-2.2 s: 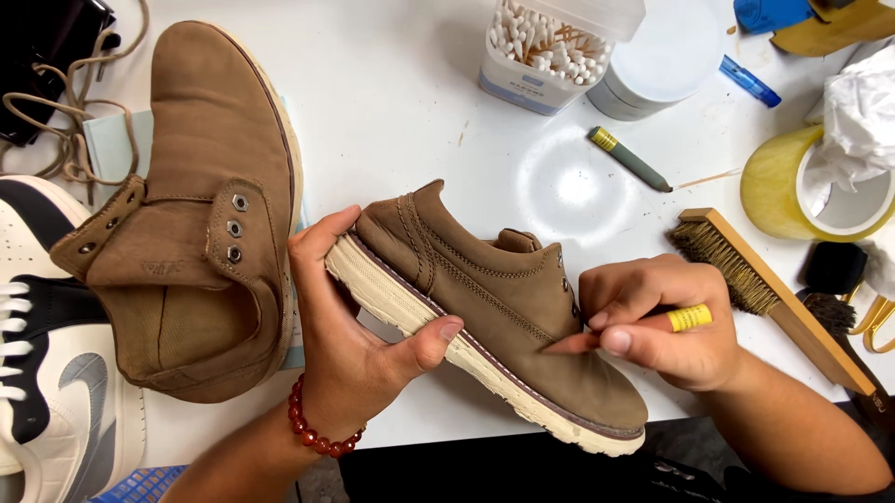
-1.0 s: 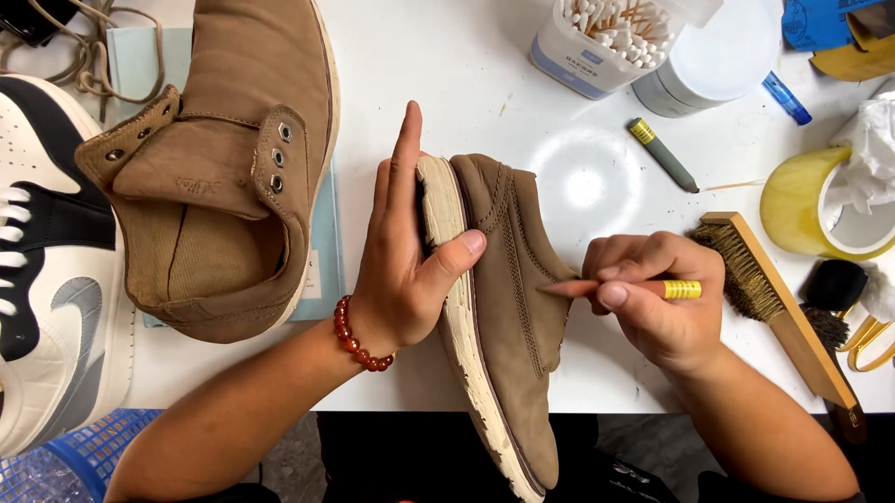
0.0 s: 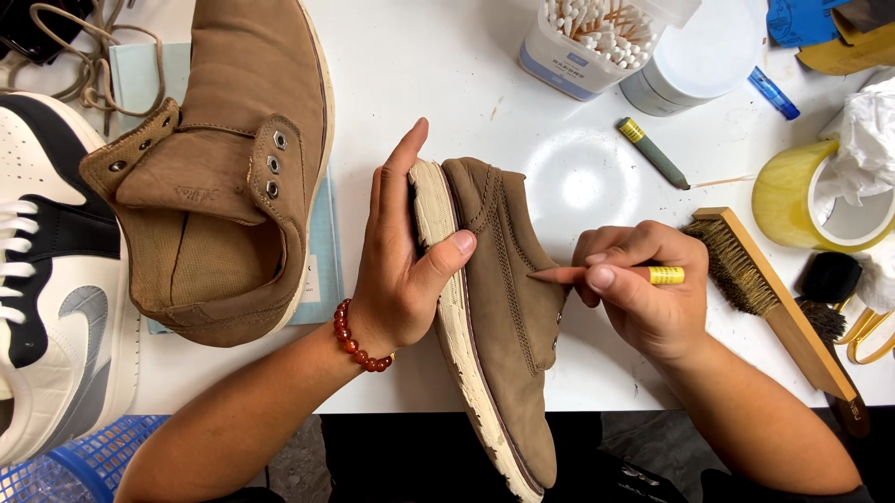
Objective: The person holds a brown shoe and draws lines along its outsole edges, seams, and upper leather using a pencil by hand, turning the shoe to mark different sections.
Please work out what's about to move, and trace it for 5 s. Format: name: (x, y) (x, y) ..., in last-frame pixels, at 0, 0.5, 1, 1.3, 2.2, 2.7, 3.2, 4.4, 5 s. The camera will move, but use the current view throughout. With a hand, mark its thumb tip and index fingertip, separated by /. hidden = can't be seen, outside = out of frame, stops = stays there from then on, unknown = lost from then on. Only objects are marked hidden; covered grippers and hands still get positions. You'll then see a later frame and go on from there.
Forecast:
brown leather shoe with cream sole: (499, 321) (498, 336) (505, 355) (522, 386) (530, 409) (536, 494) outside (536, 359) (512, 292)
reddish-brown pencil with yellow label: (610, 275) (610, 273) (630, 259) (661, 265) (782, 274) outside outside outside (697, 453)
left hand: (463, 239)/(415, 132) (461, 240)/(418, 130) (474, 254)/(431, 122) (493, 305)/(458, 142) (498, 319)/(448, 134) unknown
right hand: (600, 273)/(614, 283) (595, 265)/(618, 280) (623, 257)/(625, 253) (656, 271)/(653, 265) (793, 286)/(768, 232) outside outside outside (672, 443)/(693, 443)

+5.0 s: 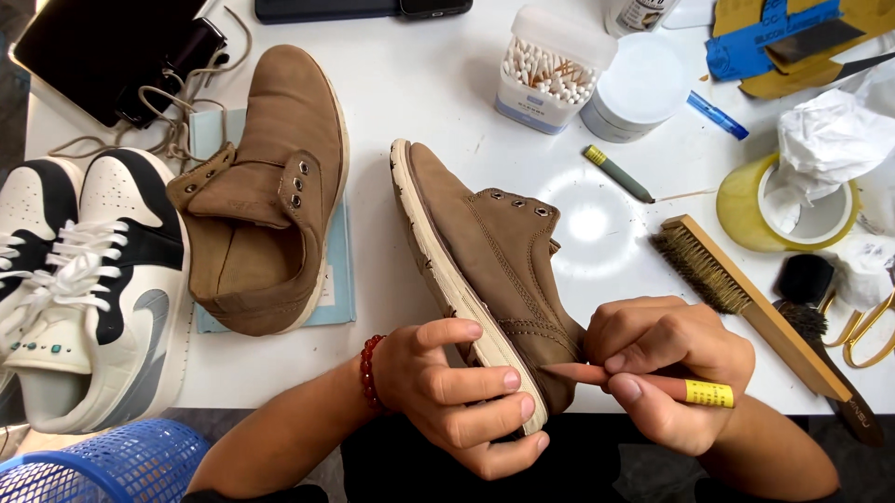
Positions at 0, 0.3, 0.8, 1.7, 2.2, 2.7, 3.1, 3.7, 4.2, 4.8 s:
brown leather shoe with cream sole: (489, 272) (491, 269) (489, 267) (476, 271) (468, 277) (465, 279) (483, 270) (490, 254) stops
reddish-brown pencil with yellow label: (638, 383) (630, 355) (625, 338) (622, 349) (623, 366) (649, 344) (648, 376) (578, 399) (563, 384) (561, 388)
left hand: (510, 399)/(532, 435) (517, 405)/(538, 431) (517, 403)/(539, 425) (503, 402)/(515, 434) (500, 403)/(515, 443) (502, 415)/(502, 454) (492, 411)/(492, 431) (499, 400)/(508, 403) stops
right hand: (619, 377)/(634, 375) (608, 349)/(621, 352) (605, 335)/(618, 344) (601, 344)/(621, 357) (607, 360)/(626, 366) (657, 354)/(629, 342) (616, 395)/(626, 370) (576, 398)/(611, 386) (559, 388)/(587, 373) (557, 386)/(591, 375)

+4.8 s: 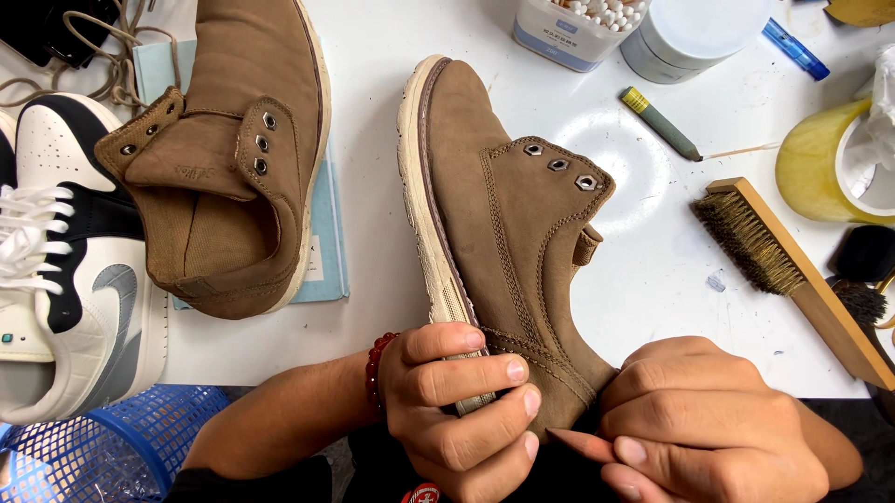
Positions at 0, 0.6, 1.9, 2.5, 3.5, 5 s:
brown leather shoe with cream sole: (508, 243) (504, 240) (508, 250) (509, 251) (505, 252) (503, 263)
reddish-brown pencil with yellow label: (598, 449) (602, 442) (596, 450) (604, 447) (671, 457) (676, 449)
right hand: (593, 443)/(641, 439) (592, 445)/(639, 440) (598, 462)/(622, 441) (609, 449)/(630, 435) (617, 424)/(645, 428) (622, 430)/(649, 438)

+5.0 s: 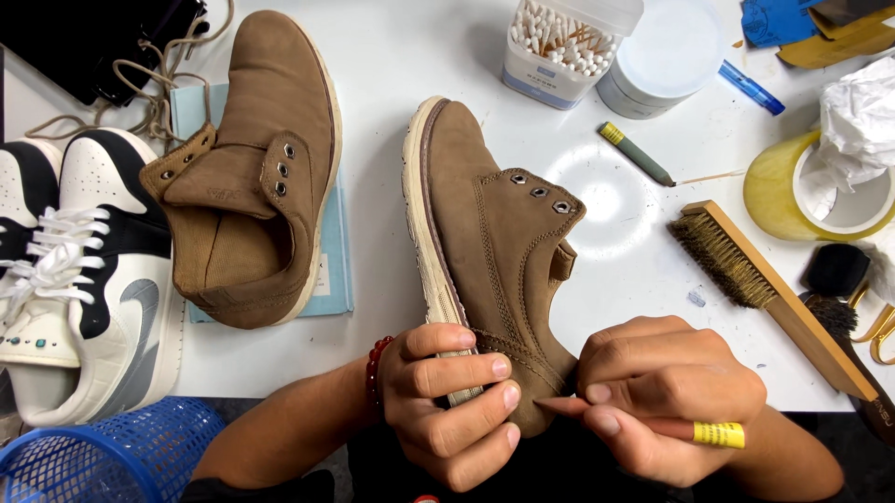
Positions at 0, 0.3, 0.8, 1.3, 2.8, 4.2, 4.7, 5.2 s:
reddish-brown pencil with yellow label: (643, 422) (647, 438) (684, 443) (658, 454) (653, 442) (672, 443) (672, 459) (659, 459)
left hand: (496, 424)/(508, 433) (503, 411)/(506, 436) (491, 446)/(495, 436) (508, 432)/(526, 432) (514, 431)/(530, 429) (521, 442)/(525, 430) (539, 453)/(506, 439) (498, 493)/(515, 446)
right hand: (596, 407)/(621, 413) (600, 414)/(621, 415) (631, 437)/(636, 420) (594, 421)/(615, 418) (597, 414)/(607, 411) (617, 413)/(627, 399) (608, 431)/(634, 421) (597, 426)/(618, 421)

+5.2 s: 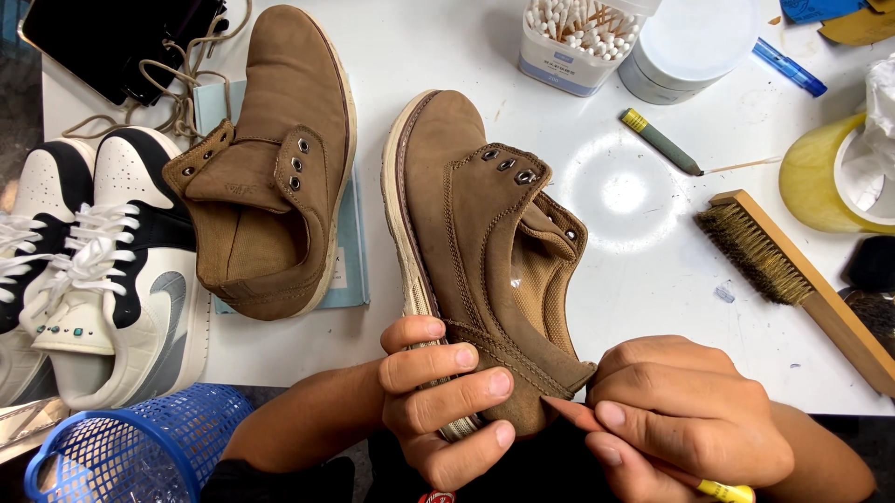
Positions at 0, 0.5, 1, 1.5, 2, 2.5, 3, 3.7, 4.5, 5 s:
brown leather shoe with cream sole: (481, 260) (481, 261) (483, 263) (477, 263) (479, 269) (476, 267) (470, 278) (457, 250) (435, 245) (445, 238)
reddish-brown pencil with yellow label: (646, 451) (645, 450) (638, 450) (625, 448) (616, 454) (609, 452) (619, 450) (578, 344) (553, 402) (546, 409)
left hand: (489, 481)/(506, 436) (503, 471)/(508, 435) (508, 449)/(506, 433) (498, 446)/(499, 436) (495, 434)/(499, 437) (497, 433)/(497, 436) (498, 426)/(492, 442) (474, 403)/(447, 408) (461, 378)/(453, 367) (480, 361)/(462, 373)
right hand: (587, 418)/(604, 412) (589, 419)/(603, 407) (587, 420)/(595, 407) (580, 418)/(582, 402) (572, 422)/(578, 406) (570, 419)/(572, 404) (598, 410)/(602, 396) (527, 363)/(531, 336) (519, 393)/(523, 380) (511, 380)/(517, 376)

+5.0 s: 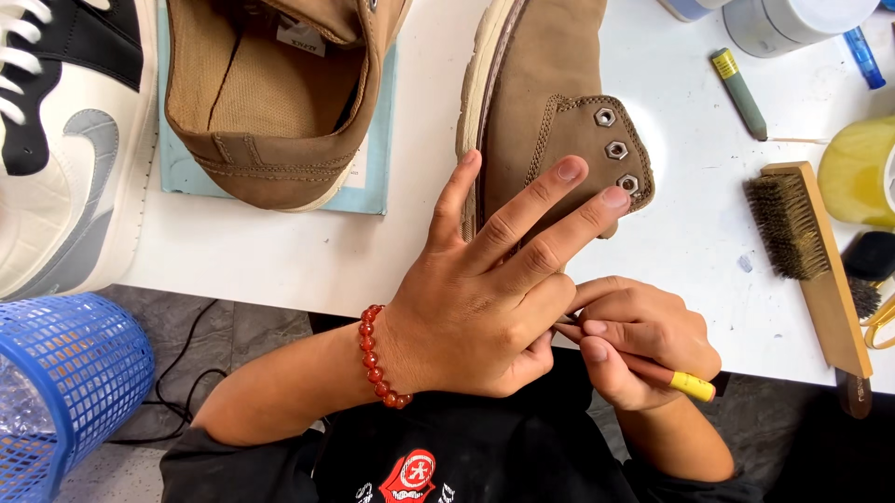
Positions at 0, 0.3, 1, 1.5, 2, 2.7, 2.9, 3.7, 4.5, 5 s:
reddish-brown pencil with yellow label: (636, 362) (632, 358) (637, 353) (636, 340) (639, 334) (640, 337) (642, 331) (640, 302) stops
left hand: (556, 300)/(529, 312) (557, 301)/(531, 308) (553, 299)/(525, 310) (555, 306)/(526, 310) (549, 309)/(523, 312) (547, 310)/(523, 312) (542, 311)/(524, 312) (555, 300)/(540, 289) stops
right hand: (587, 326)/(597, 322) (586, 323)/(595, 319) (592, 321)/(597, 321) (590, 313)/(602, 321) (591, 311)/(604, 324) (589, 310)/(599, 322) (590, 310)/(601, 321) (597, 293)/(605, 308) stops

